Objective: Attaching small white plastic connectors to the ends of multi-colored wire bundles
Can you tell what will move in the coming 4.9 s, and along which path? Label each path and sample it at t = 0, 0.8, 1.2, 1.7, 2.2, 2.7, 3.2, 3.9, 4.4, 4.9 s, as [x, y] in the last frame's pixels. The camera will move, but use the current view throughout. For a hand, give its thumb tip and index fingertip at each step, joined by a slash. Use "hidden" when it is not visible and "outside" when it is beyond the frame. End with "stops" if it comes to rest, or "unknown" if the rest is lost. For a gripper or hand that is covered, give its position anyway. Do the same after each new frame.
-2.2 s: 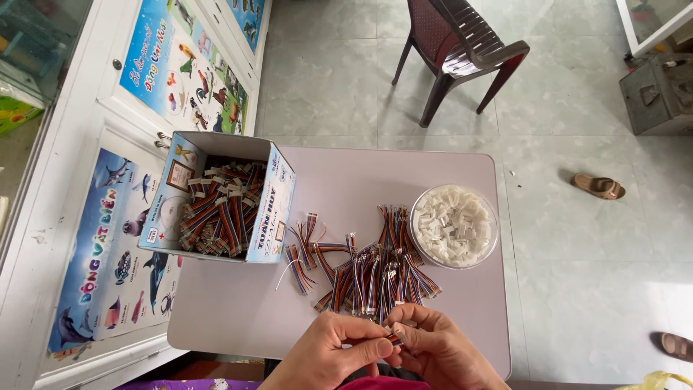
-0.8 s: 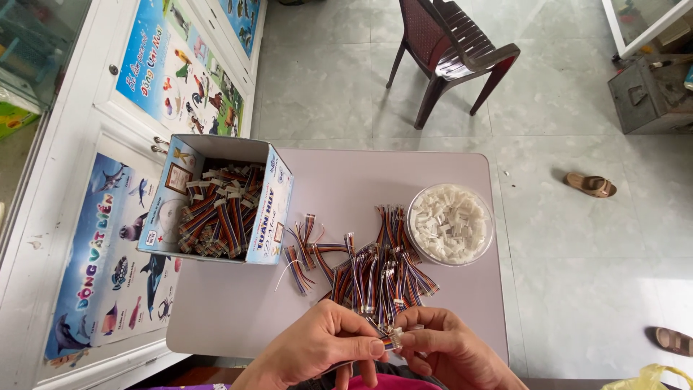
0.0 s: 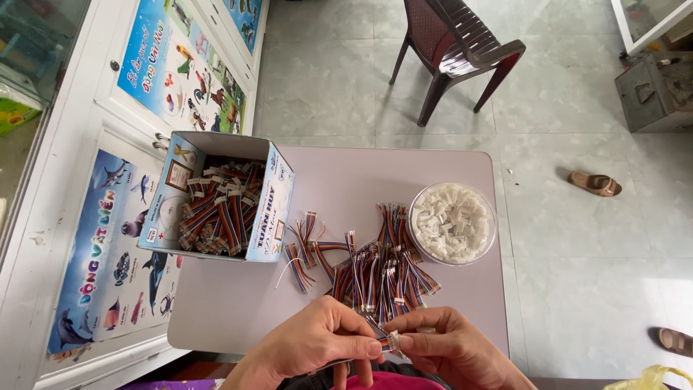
multi-colored wire bundle: [382, 341] [380, 339] [377, 320] [371, 315] [368, 311] hidden hidden hidden hidden hidden
small white plastic connector: [394, 340] [391, 337] [384, 319] [380, 315] [377, 313] hidden hidden hidden hidden hidden
multi-colored wire bundle: hidden hidden hidden hidden hidden hidden [404, 284] [383, 280] [389, 338] [375, 308]
handful of white plastic connectors: hidden hidden [421, 328] [414, 324] hidden hidden hidden hidden hidden [419, 310]
left hand: [384, 351]/[383, 364] [385, 351]/[379, 365] [386, 333]/[376, 355] [374, 326]/[364, 350] [368, 317]/[356, 344] [233, 212]/[207, 180] [395, 295]/[407, 292] [396, 287]/[405, 289] [408, 313]/[417, 332] [388, 298]/[395, 313]
right hand: [400, 343]/[387, 331] [394, 339]/[385, 329] [387, 322]/[383, 320] [379, 320]/[376, 316] [374, 315]/[370, 314] [405, 298]/[410, 304] [417, 295]/[425, 308] [390, 316]/[404, 337] [397, 289]/[383, 313] [416, 282]/[393, 265]

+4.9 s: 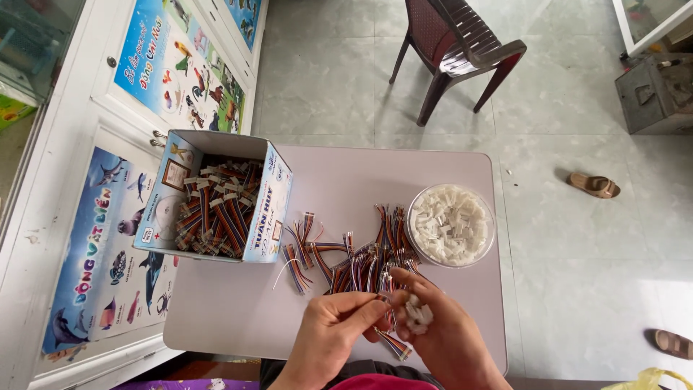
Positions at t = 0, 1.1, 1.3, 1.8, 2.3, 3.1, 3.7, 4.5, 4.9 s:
multi-colored wire bundle: [374, 314] [385, 334] [390, 343] stops
small white plastic connector: hidden [390, 323] [396, 330] [401, 336] [402, 340] stops
left hand: [387, 304]/[394, 320] [392, 341]/[397, 356] [399, 352]/[392, 376] [395, 350]/[390, 366] [394, 352]/[391, 367] [392, 355]/[389, 367] [390, 353]/[386, 367] [393, 358]/[381, 376] [392, 355]/[383, 368]
right hand: [415, 287]/[392, 269] [396, 329]/[380, 328] [397, 331]/[385, 340] [404, 337]/[393, 328] [408, 346]/[390, 334] stops

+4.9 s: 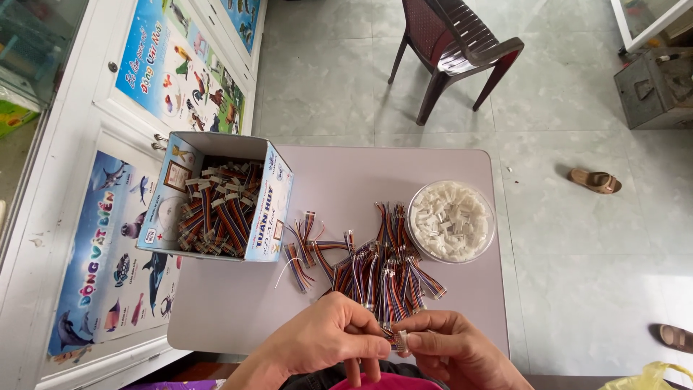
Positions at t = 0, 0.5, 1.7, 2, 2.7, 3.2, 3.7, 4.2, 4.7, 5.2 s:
multi-colored wire bundle: [386, 339] [384, 332] [371, 331] [380, 324] [385, 329] [391, 320] [393, 322] [390, 324] [389, 331] [386, 330]
small white plastic connector: [401, 339] [396, 331] [392, 325] [395, 321] [395, 322] [398, 317] [401, 320] [399, 324] [398, 330] [395, 328]
left hand: [392, 351]/[383, 364] [390, 342]/[382, 358] [377, 311]/[373, 333] [378, 308]/[363, 324] [386, 316]/[379, 331] [386, 317]/[382, 315] [391, 324]/[386, 315] [387, 320]/[381, 316] [389, 332]/[380, 348] [385, 322]/[383, 344]
right hand: [407, 342]/[395, 331] [396, 334]/[393, 330] [391, 325]/[388, 325] [396, 322]/[390, 320] [398, 326]/[391, 326] [399, 318]/[394, 317] [401, 324]/[398, 320] [400, 326]/[396, 322] [401, 332]/[395, 328] [392, 329]/[388, 327]

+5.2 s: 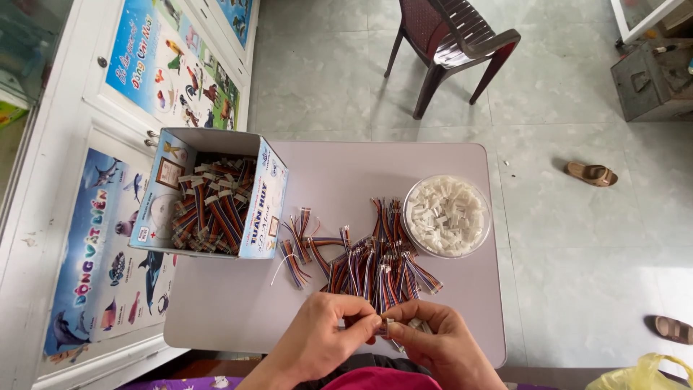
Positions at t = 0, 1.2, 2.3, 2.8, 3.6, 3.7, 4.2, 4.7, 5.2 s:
small white plastic connector: [390, 324] [376, 319] hidden hidden hidden hidden hidden hidden hidden
multi-colored wire bundle: hidden hidden hidden [394, 292] [375, 300] [373, 303] [388, 345] [373, 338] [373, 309]
left hand: [379, 319]/[377, 341] [373, 320]/[361, 338] [213, 212]/[203, 201] [381, 309]/[389, 298] [374, 281]/[389, 280] [375, 283]/[390, 277] [408, 330]/[418, 341] [404, 312]/[411, 326] [380, 305]/[392, 316]
right hand: [387, 325]/[383, 323] [373, 320]/[372, 323] [406, 299]/[417, 301] [398, 314]/[411, 319] [373, 330]/[406, 350] [376, 340]/[412, 354] [404, 297]/[385, 317] [396, 294]/[389, 308] [405, 292]/[394, 281]

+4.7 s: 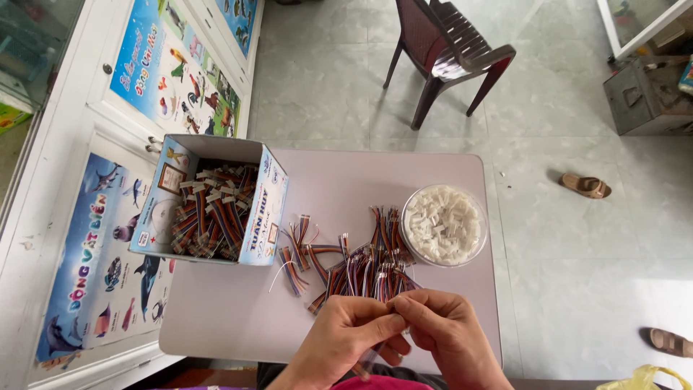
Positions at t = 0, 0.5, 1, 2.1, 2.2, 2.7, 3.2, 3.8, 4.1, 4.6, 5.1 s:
multi-colored wire bundle: [376, 344] [375, 315] [380, 335] [378, 339] [377, 337] [375, 336] [376, 336] [374, 333] [374, 327] [368, 324] [366, 323]
handful of white plastic connectors: hidden [420, 325] hidden hidden hidden hidden hidden hidden hidden [409, 328] [405, 331]
left hand: [407, 319]/[413, 333] [383, 312]/[395, 323] [388, 340]/[390, 356] [383, 347]/[384, 361] [381, 347]/[380, 362] [379, 345]/[379, 360] [382, 350]/[376, 365] [379, 344]/[373, 359] [383, 335]/[371, 352] [371, 333]/[363, 356] [368, 330]/[354, 352]
right hand: [398, 301]/[391, 315] [406, 300]/[395, 289] [392, 309]/[388, 307] [399, 333]/[386, 319] [397, 334]/[383, 320] [395, 336]/[385, 322] [392, 341]/[384, 324] [386, 335]/[380, 328] [386, 329]/[381, 323] [376, 328]/[373, 322] [369, 329]/[367, 326]

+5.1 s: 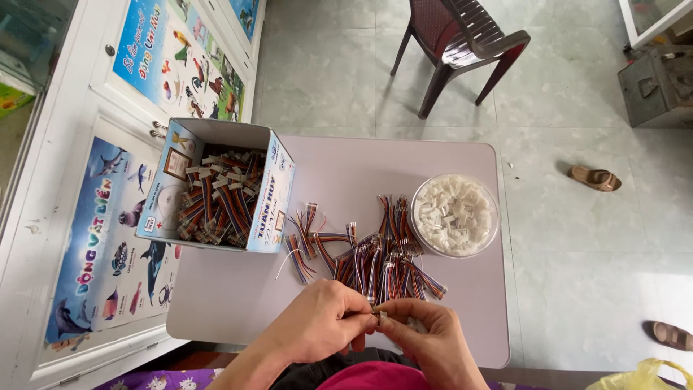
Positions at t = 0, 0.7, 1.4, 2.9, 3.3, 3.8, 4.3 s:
multi-colored wire bundle: hidden hidden [398, 290] [389, 268] [380, 292] [392, 336] [379, 301]
handful of white plastic connectors: [414, 323] hidden hidden hidden hidden hidden [421, 310]
left hand: [377, 321]/[364, 344] [369, 319]/[362, 328] [293, 229]/[299, 234] [396, 309]/[404, 293] [386, 275]/[399, 270] [413, 312]/[423, 329] [389, 293]/[397, 307]
right hand: [377, 320]/[375, 317] [384, 321]/[380, 318] [406, 282]/[396, 282] [398, 303]/[382, 306] [387, 322]/[379, 335] [401, 290]/[387, 307] [414, 295]/[398, 282]

